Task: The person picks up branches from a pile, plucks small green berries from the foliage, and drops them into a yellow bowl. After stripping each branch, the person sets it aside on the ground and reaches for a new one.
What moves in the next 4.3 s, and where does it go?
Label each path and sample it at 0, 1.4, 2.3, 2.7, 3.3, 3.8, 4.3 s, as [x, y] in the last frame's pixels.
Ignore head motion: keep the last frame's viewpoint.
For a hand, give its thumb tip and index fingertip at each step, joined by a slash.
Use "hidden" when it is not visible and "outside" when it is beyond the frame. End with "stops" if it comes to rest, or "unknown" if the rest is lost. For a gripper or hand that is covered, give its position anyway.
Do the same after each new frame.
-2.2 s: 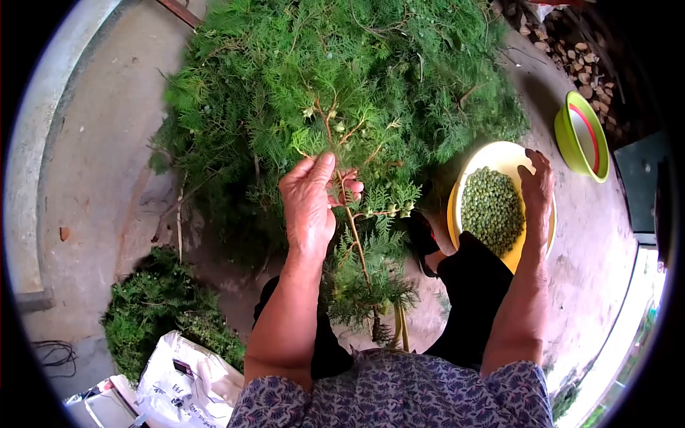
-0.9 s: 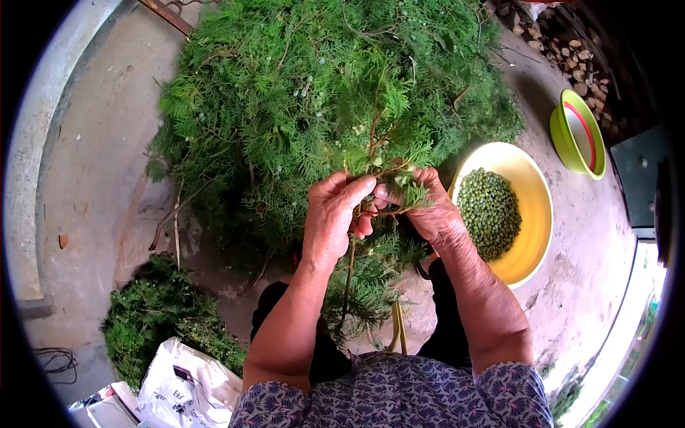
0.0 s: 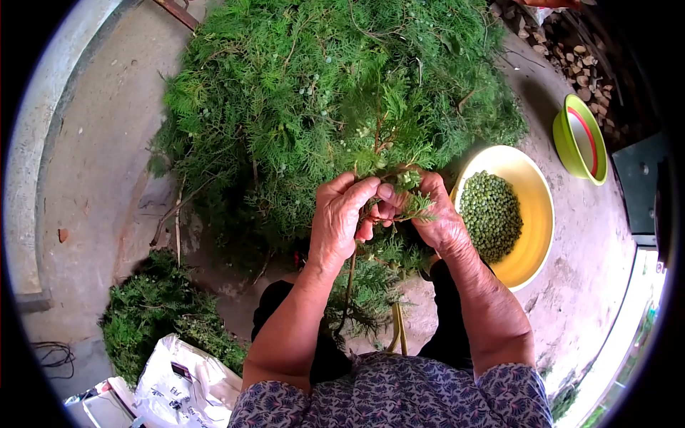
left hand: [373, 180]/[378, 194] [349, 170]/[357, 181] [374, 181]/[368, 182] [364, 189]/[364, 188] [383, 185]/[383, 186] [372, 188]/[375, 195] [372, 193]/[377, 199]
right hand: [383, 187]/[380, 182] [426, 160]/[405, 164] [398, 175]/[386, 165] [412, 162]/[404, 169] [421, 155]/[420, 161] [406, 174]/[398, 160] [406, 192]/[386, 170]

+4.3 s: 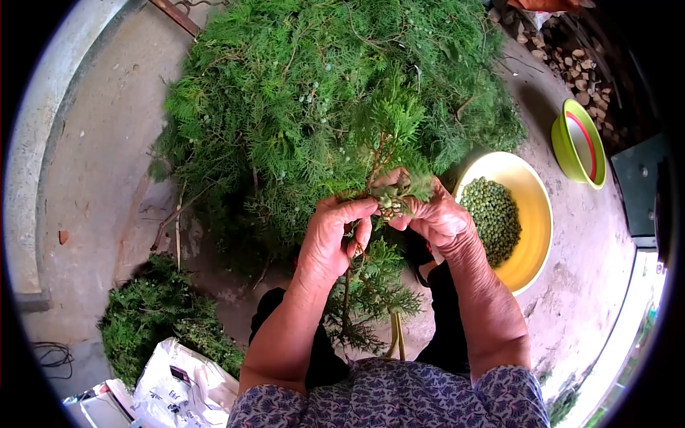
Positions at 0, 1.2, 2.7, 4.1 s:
leafy cypress branch with green berries: [362, 208] [359, 206] [354, 199] [343, 204]
left hand: [369, 202]/[374, 208] [364, 199]/[369, 204] [365, 189]/[365, 192] [372, 194]/[365, 188]
right hand: [403, 201]/[384, 180] [398, 191]/[391, 170] [388, 190]/[392, 180] [380, 202]/[375, 188]

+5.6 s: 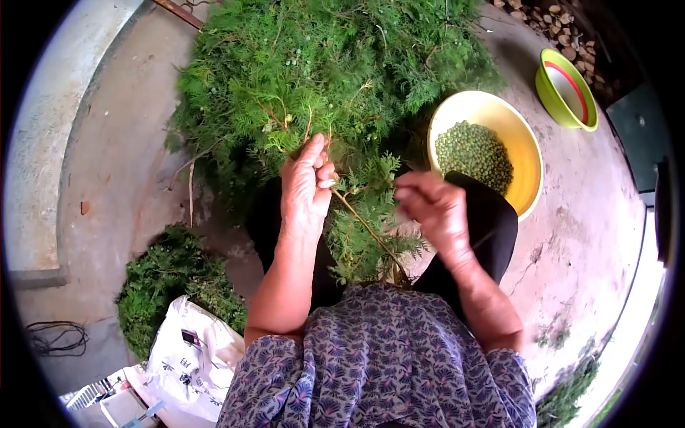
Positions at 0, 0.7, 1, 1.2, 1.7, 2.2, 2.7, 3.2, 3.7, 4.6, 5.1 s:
leafy cypress branch with green berries: [325, 177] [295, 227] [315, 227] [319, 226] [342, 207] [322, 215] [326, 221] [321, 221] [320, 221] [329, 222] [323, 224]
left hand: [317, 136]/[320, 143] [273, 186]/[293, 189] [296, 182]/[312, 189] [304, 178]/[317, 186] [358, 216]/[359, 216] [353, 222]/[350, 223] [354, 226]/[352, 230] [344, 220]/[346, 230] [347, 222]/[347, 232] [358, 227]/[357, 234] [352, 226]/[353, 234]
right hand: [404, 193]/[402, 179] [401, 214]/[399, 201] [361, 226]/[350, 215] [364, 238]/[348, 225] [381, 204]/[378, 204] [403, 202]/[399, 198] [374, 214]/[375, 207] [385, 209]/[378, 208] [378, 210]/[375, 203] [462, 172]/[462, 169] [421, 186]/[417, 183]

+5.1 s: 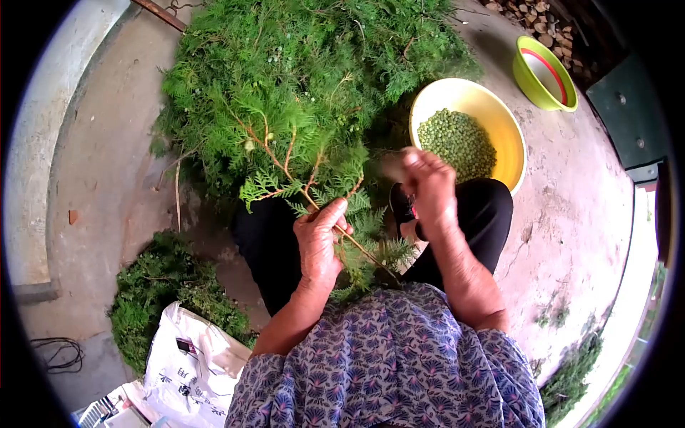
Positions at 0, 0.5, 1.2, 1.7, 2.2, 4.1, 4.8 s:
leafy cypress branch with green berries: [312, 201] [314, 193] [316, 193] [328, 187] [330, 187] [329, 151] [307, 153]
left hand: [342, 201]/[343, 210] [296, 171]/[306, 178] [321, 173]/[327, 179] [335, 179]/[341, 178] [344, 187]/[342, 184] [333, 138]/[330, 138] [325, 153]/[323, 151]
right hand: [407, 158]/[402, 156] [496, 139]/[489, 133] [352, 221]/[329, 205] [349, 198]/[351, 191] [352, 203]/[360, 203] [274, 239]/[263, 228] [379, 123]/[371, 127]

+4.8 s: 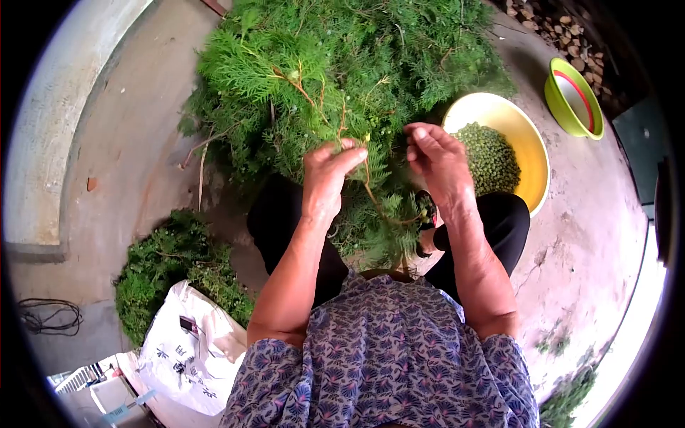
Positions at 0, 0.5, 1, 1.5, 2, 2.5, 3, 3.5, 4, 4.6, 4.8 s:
leafy cypress branch with green berries: [345, 150] [362, 157] [355, 160] [337, 149] [346, 164] [390, 169] [403, 188] [406, 179] [410, 177] [415, 175] [407, 175]
left hand: [363, 152]/[361, 149] [378, 164]/[374, 158] [361, 156]/[358, 152] [335, 137]/[329, 133] [345, 154]/[342, 151] [390, 169]/[393, 164] [409, 204]/[398, 178] [420, 214]/[417, 200] [414, 205]/[418, 200] [421, 213]/[424, 209] [412, 211]/[418, 206]
right hand: [419, 130]/[410, 132] [389, 144]/[385, 150] [506, 141]/[505, 136] [503, 154]/[499, 152] [418, 196]/[412, 197] [425, 196]/[417, 197] [440, 203]/[432, 199] [441, 196]/[433, 191] [427, 198]/[422, 195] [425, 201]/[419, 202] [458, 174]/[460, 166]

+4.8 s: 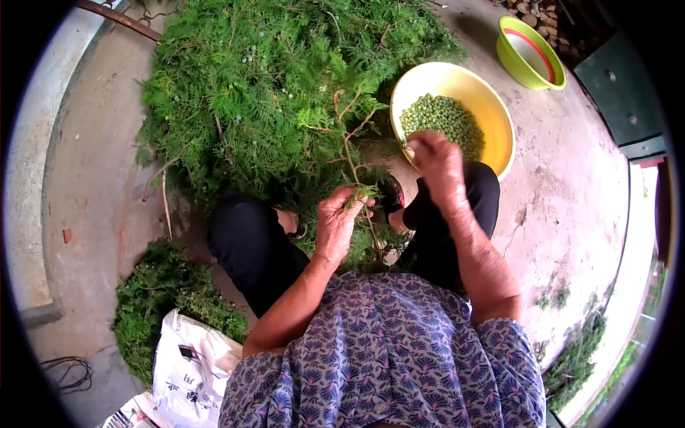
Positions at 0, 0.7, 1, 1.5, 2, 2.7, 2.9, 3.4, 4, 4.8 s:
leafy cypress branch with green berries: [351, 163] [305, 160] [304, 157] [305, 139] [258, 158] [292, 166] [307, 166] [328, 169] [337, 172] [353, 179]
left hand: [364, 199]/[369, 192] [296, 151]/[292, 137] [294, 148]/[289, 137] [243, 149]/[251, 139] [214, 146]/[221, 134] [280, 150]/[285, 150] [303, 155]/[306, 153] [318, 158]/[324, 161] [331, 168]/[336, 167] [353, 184]/[355, 175]
right hand: [406, 150]/[407, 142] [411, 184]/[407, 177] [373, 209]/[371, 183] [385, 192]/[379, 178] [375, 225]/[369, 209] [339, 144]/[332, 128] [333, 152]/[324, 140] [357, 153]/[349, 147] [366, 158]/[359, 146] [347, 166]/[344, 162]

